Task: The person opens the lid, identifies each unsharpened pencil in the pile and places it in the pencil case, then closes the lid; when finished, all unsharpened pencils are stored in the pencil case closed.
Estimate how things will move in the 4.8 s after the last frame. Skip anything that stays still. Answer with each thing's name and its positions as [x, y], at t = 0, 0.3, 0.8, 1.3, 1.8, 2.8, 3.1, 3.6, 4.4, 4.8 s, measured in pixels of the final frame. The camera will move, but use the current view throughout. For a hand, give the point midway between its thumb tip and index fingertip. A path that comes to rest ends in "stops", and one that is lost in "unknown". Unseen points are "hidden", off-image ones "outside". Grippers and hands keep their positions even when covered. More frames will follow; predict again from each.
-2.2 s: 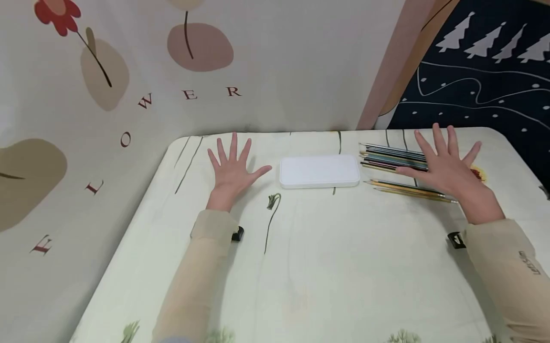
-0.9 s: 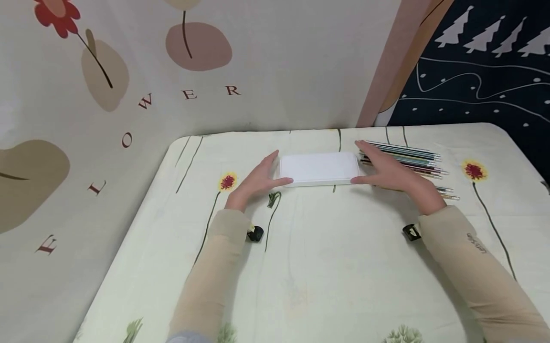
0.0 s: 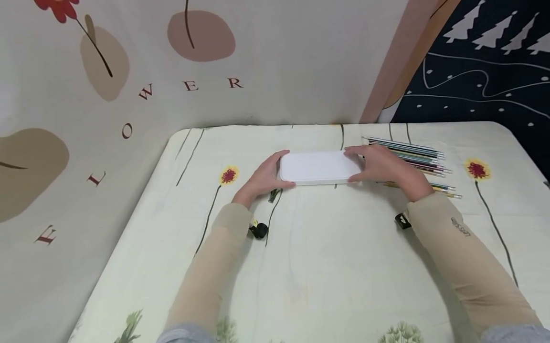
white plastic pencil case: [321, 168] [320, 167] [320, 167] [320, 157] stops
right hand: [340, 167] [340, 167] [342, 154] [350, 119] [351, 123] [413, 132] [428, 146] [435, 157] [438, 169] [436, 175]

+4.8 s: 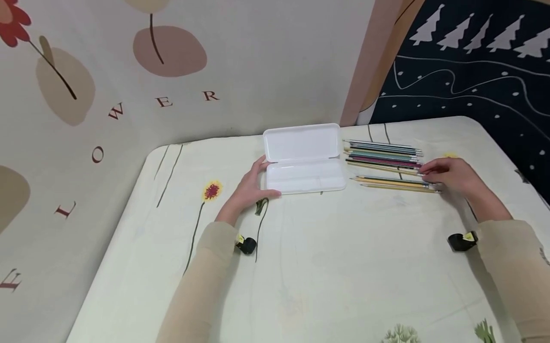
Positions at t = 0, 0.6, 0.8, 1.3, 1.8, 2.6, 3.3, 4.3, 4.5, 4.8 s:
yellow striped pencil: [387, 168] [387, 163] [388, 162] [386, 152] [372, 151] [342, 158] [321, 167] [312, 169] [309, 171] [309, 173]

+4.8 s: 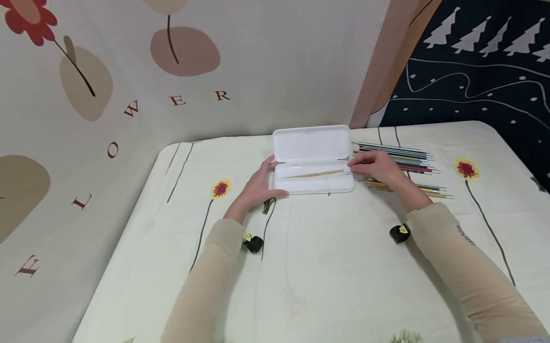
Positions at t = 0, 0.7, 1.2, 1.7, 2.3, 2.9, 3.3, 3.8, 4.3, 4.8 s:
right hand: [343, 164] [352, 163] [362, 161] [378, 161] [397, 159] [417, 160] [420, 162] [423, 165] [423, 171] [425, 174]

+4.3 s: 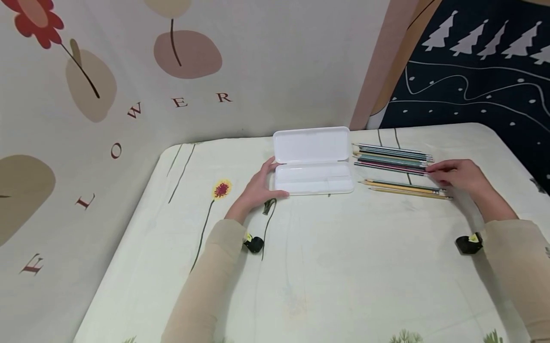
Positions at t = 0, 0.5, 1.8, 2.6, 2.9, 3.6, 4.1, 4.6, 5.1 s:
pink striped pencil: [396, 167] [397, 167] [395, 158] [366, 159] [351, 163] [329, 168] [319, 171] [314, 173] [313, 173]
right hand: [423, 172] [424, 175] [420, 154] [389, 152] [375, 155] [354, 158] [346, 164] [342, 165] [341, 166]

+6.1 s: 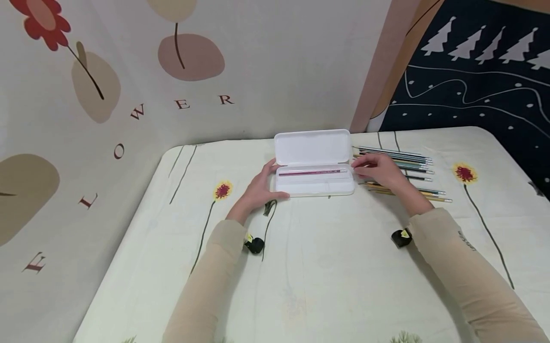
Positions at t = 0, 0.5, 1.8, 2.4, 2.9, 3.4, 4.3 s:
right hand: [347, 167] [354, 167] [383, 164] [402, 166] [413, 168] [418, 177] [421, 163]

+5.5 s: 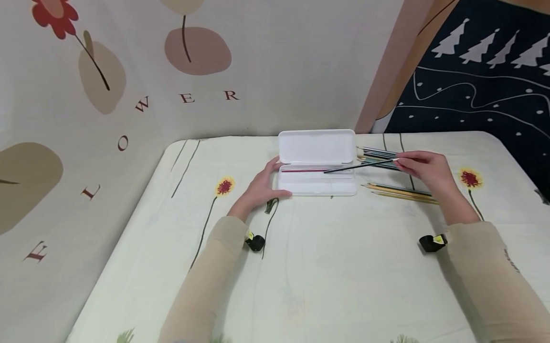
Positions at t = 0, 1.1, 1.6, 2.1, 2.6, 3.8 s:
dark striped pencil: [362, 166] [326, 169] [318, 170] [316, 177] stops
right hand: [392, 156] [354, 161] [346, 162] [349, 163] [361, 161] [401, 161]

